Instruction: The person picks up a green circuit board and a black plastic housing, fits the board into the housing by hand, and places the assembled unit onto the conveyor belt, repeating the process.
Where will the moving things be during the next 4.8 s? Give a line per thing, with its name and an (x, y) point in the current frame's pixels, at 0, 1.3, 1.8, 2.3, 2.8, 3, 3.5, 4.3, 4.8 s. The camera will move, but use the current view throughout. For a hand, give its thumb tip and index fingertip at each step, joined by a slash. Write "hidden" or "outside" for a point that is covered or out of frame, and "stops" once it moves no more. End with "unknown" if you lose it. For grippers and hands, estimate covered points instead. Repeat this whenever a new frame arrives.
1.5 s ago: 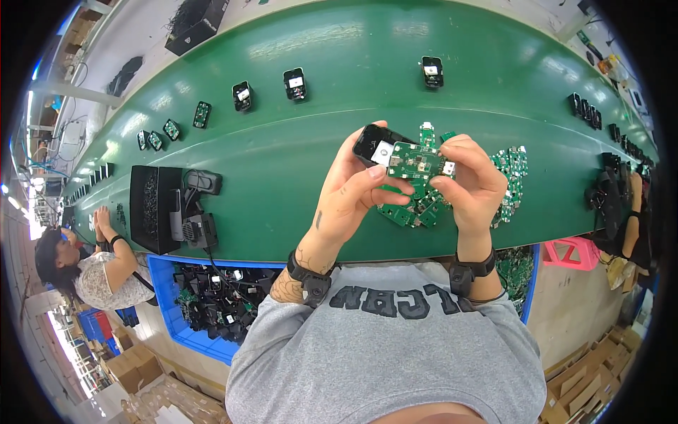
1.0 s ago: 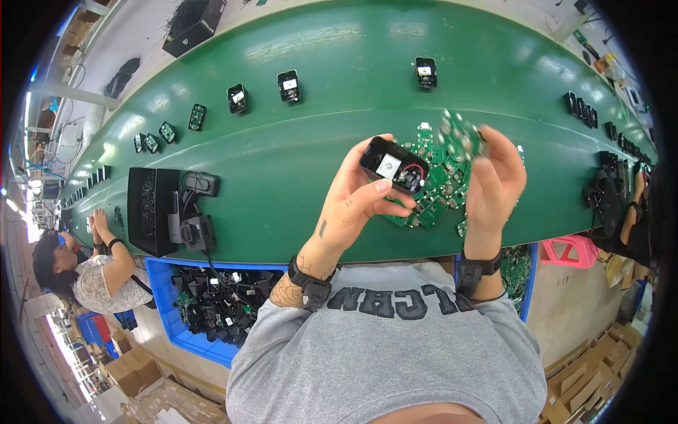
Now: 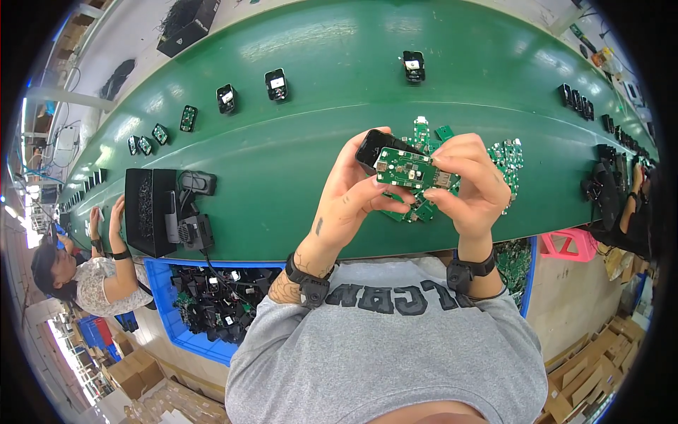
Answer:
black plastic housing: (386, 154) (412, 162) (431, 158) (446, 165) (425, 148) (423, 156) (424, 164) (410, 153) (411, 155)
green circuit board: (415, 172) (410, 166) (430, 157) (445, 163) (424, 146) (423, 154) (424, 164) (422, 152) (427, 155)
left hand: (383, 177)/(382, 132) (411, 174)/(390, 109) (441, 203)/(410, 118) (443, 188)/(433, 126) (431, 173)/(404, 116) (426, 176)/(414, 130) (419, 169)/(419, 143) (415, 166)/(407, 134) (421, 168)/(409, 134)
right hand: (419, 195)/(434, 162) (426, 168)/(420, 136) (438, 144)/(431, 121) (442, 157)/(439, 127) (424, 195)/(425, 177) (435, 184)/(437, 176) (444, 164)/(440, 160) (435, 167)/(434, 162) (440, 164)/(438, 156)

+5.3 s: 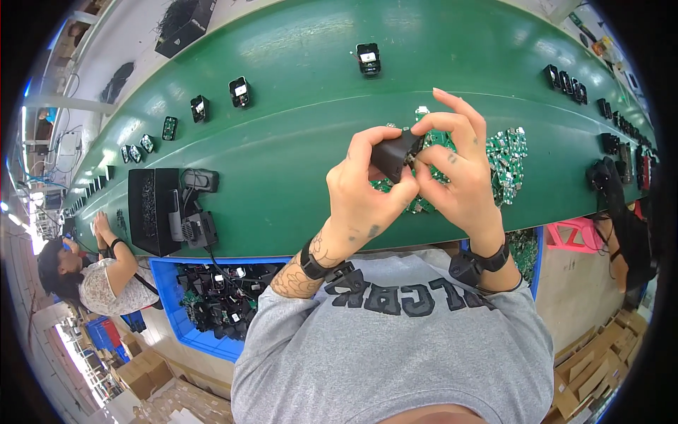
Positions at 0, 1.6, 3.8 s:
black plastic housing: (395, 155) (403, 158) (272, 70)
green circuit board: (413, 153) hidden (272, 69)
black plastic housing: (199, 108) (199, 108) (179, 119)
left hand: (404, 166)/(391, 130) (404, 167)/(400, 137) (194, 111)/(196, 108)
right hand: (426, 164)/(426, 163) (421, 167)/(424, 157) (475, 112)/(470, 95)

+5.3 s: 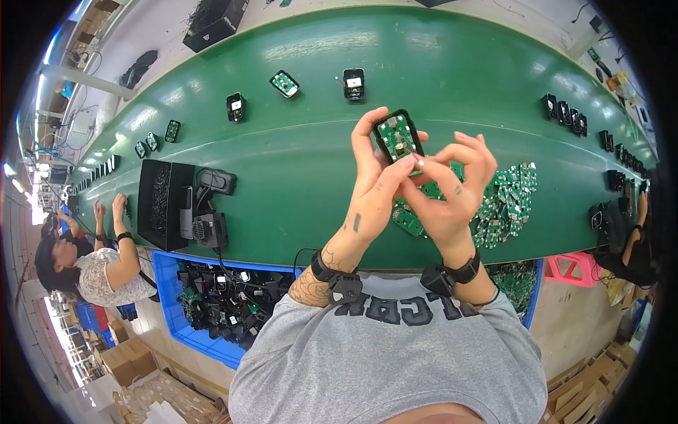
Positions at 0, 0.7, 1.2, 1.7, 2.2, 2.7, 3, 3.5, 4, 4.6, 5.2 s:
black plastic housing: (398, 141) (429, 160) (442, 171) (439, 169) (443, 175) (439, 163) (441, 167) (445, 181) (443, 172) (427, 170) (428, 163)
green circuit board: (397, 140) (427, 163) (440, 171) (437, 168) (441, 174) (435, 161) (438, 166) (441, 179) (439, 172) (433, 173) (431, 167)
left hand: (409, 161)/(380, 107) (429, 184)/(413, 112) (436, 192)/(430, 121) (435, 182)/(430, 134) (444, 186)/(437, 141) (440, 175)/(422, 126) (440, 188)/(427, 133) (431, 193)/(430, 152) (434, 179)/(432, 145) (428, 184)/(420, 147) (424, 173)/(421, 144)
right hand: (411, 173)/(420, 156) (430, 160)/(426, 125) (437, 171)/(434, 129) (437, 166)/(432, 133) (446, 175)/(436, 140) (449, 186)/(451, 166) (440, 190)/(441, 177) (449, 185)/(448, 181) (471, 181)/(463, 187) (448, 186)/(451, 186) (442, 170)/(439, 163)

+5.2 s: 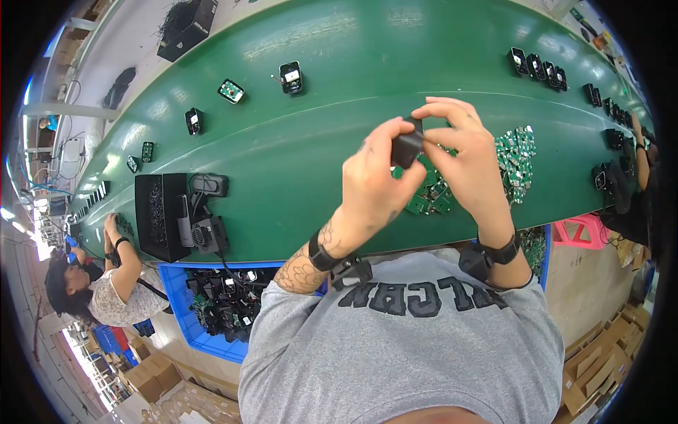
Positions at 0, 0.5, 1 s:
black plastic housing: (407, 143) (409, 141) (397, 124)
green circuit board: (410, 147) (408, 141) (410, 123)
left hand: (406, 153)/(399, 123) (397, 143)/(412, 143) (404, 136)/(391, 102)
right hand: (425, 148)/(420, 141) (431, 160)/(425, 148) (420, 146)/(416, 128)

